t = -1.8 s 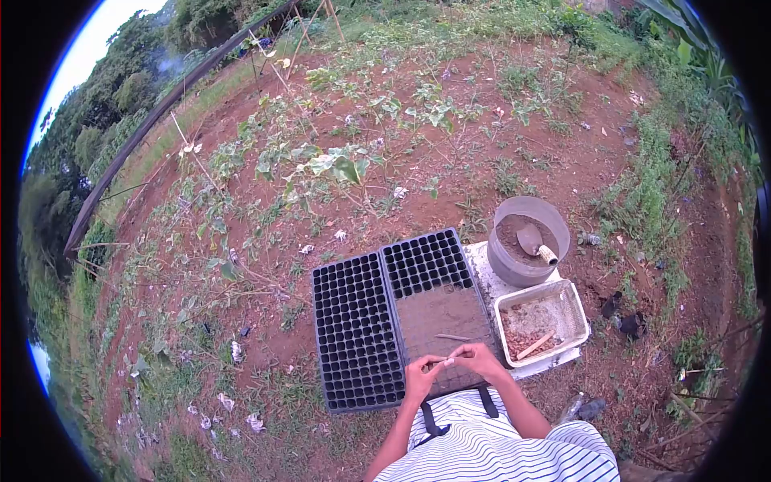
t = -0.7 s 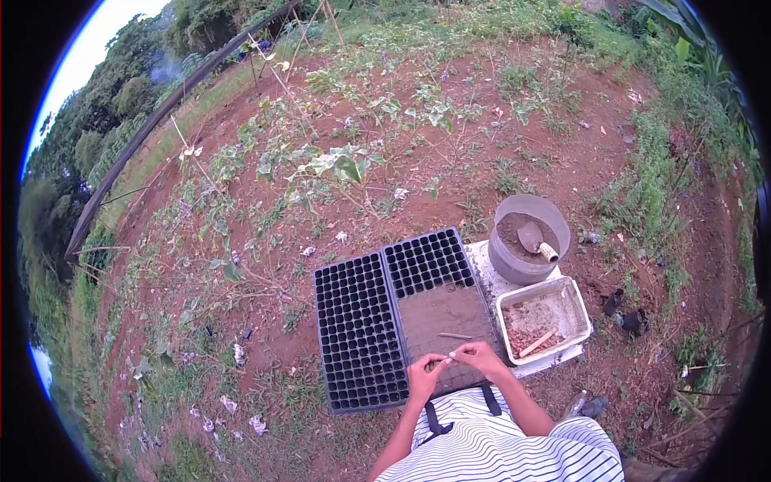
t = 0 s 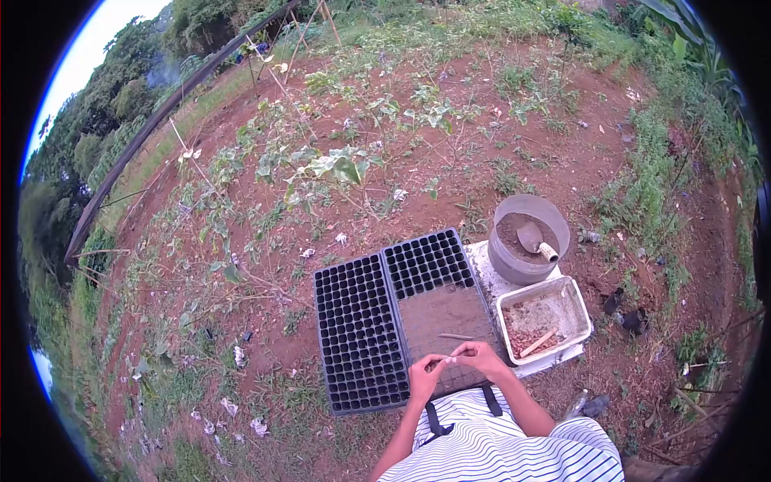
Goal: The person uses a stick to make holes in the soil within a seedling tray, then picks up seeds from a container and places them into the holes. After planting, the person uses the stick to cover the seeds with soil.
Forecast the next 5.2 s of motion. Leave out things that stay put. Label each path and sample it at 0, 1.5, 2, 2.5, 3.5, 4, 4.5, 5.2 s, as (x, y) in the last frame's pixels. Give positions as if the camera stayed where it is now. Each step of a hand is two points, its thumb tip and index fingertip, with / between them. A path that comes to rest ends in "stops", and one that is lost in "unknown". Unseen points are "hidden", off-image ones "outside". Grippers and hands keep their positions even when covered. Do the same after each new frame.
thin gray-brown stick: (455, 336) (455, 336) (455, 336) (455, 336) (456, 330) (430, 306) (442, 292) (449, 278)
right hand: (454, 360)/(453, 356) (455, 285)/(455, 284) (453, 285)/(451, 285) (451, 288)/(451, 285) (465, 336)/(464, 331) (435, 315)/(438, 312) (446, 303)/(449, 302) (460, 279)/(460, 277)

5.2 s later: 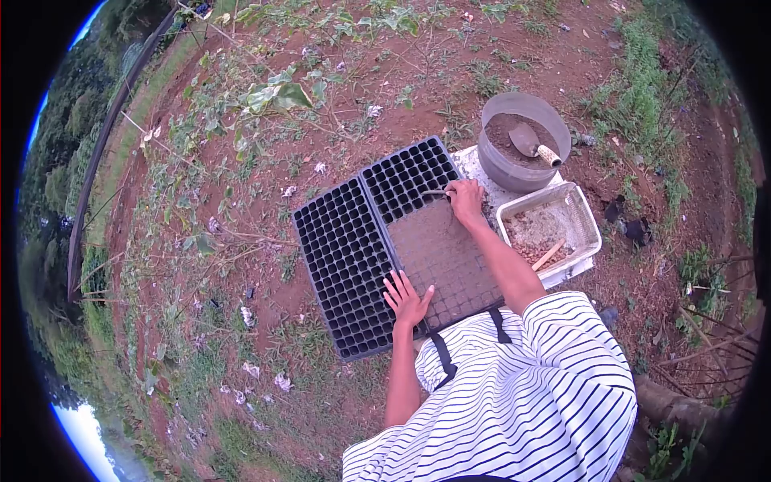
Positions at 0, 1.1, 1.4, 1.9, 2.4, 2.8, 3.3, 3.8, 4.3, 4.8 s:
thin gray-brown stick: (438, 193) (447, 204) (446, 202) (438, 195) (441, 209) (440, 203) (437, 219) (427, 216) (423, 235) (445, 216)
right hand: (451, 192)/(451, 190) (459, 207)/(458, 204) (456, 204)/(455, 201) (445, 196)/(444, 195) (449, 205)/(450, 206) (448, 203)/(448, 202) (445, 213)/(444, 212) (435, 209)/(436, 209) (432, 237)/(434, 233) (447, 225)/(452, 224)

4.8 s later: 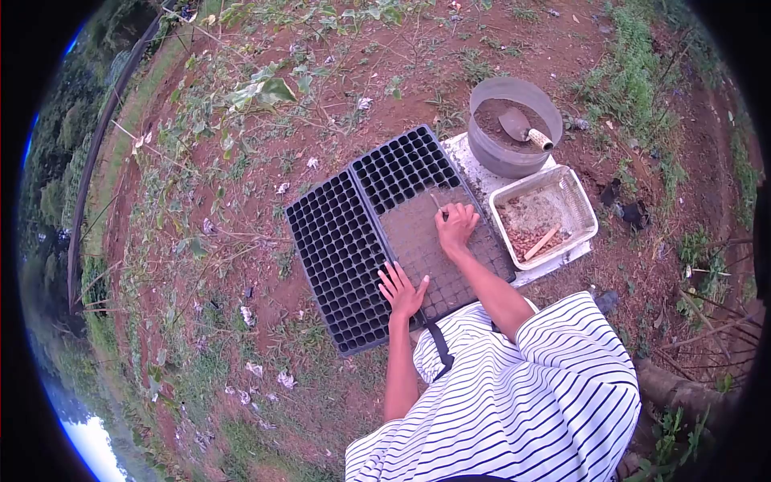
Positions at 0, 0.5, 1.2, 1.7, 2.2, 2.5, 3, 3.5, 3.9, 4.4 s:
thin gray-brown stick: (437, 205) (436, 185) (450, 236) (441, 222) (438, 209) (429, 219) (431, 205) (437, 184) (442, 197) (431, 197)
right hand: (439, 213)/(445, 212) (444, 184)/(443, 182) (460, 235)/(460, 231) (452, 226)/(454, 225) (444, 216)/(446, 216) (436, 224)/(439, 224) (434, 212)/(436, 212) (447, 183)/(446, 183) (451, 190)/(449, 192) (440, 190)/(438, 190)

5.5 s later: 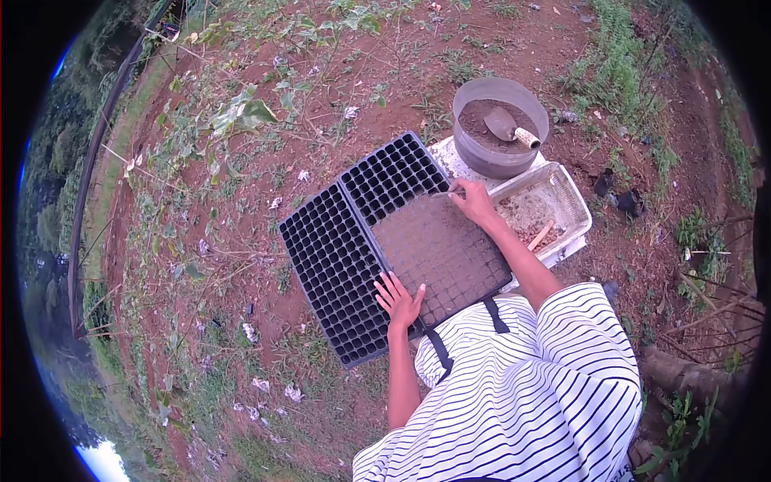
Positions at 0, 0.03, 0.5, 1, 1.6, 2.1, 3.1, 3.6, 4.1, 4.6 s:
thin gray-brown stick: (446, 193) (445, 198) (441, 209) (435, 198) (427, 198) (439, 197) (454, 206) (456, 213) (435, 226) (425, 230)
right hand: (452, 196)/(454, 190) (452, 200)/(454, 194) (447, 206)/(448, 203) (444, 196)/(443, 193) (434, 192)/(433, 191) (449, 196)/(449, 194) (451, 210)/(455, 209) (450, 215)/(453, 217) (443, 225)/(445, 223) (433, 229)/(435, 227)

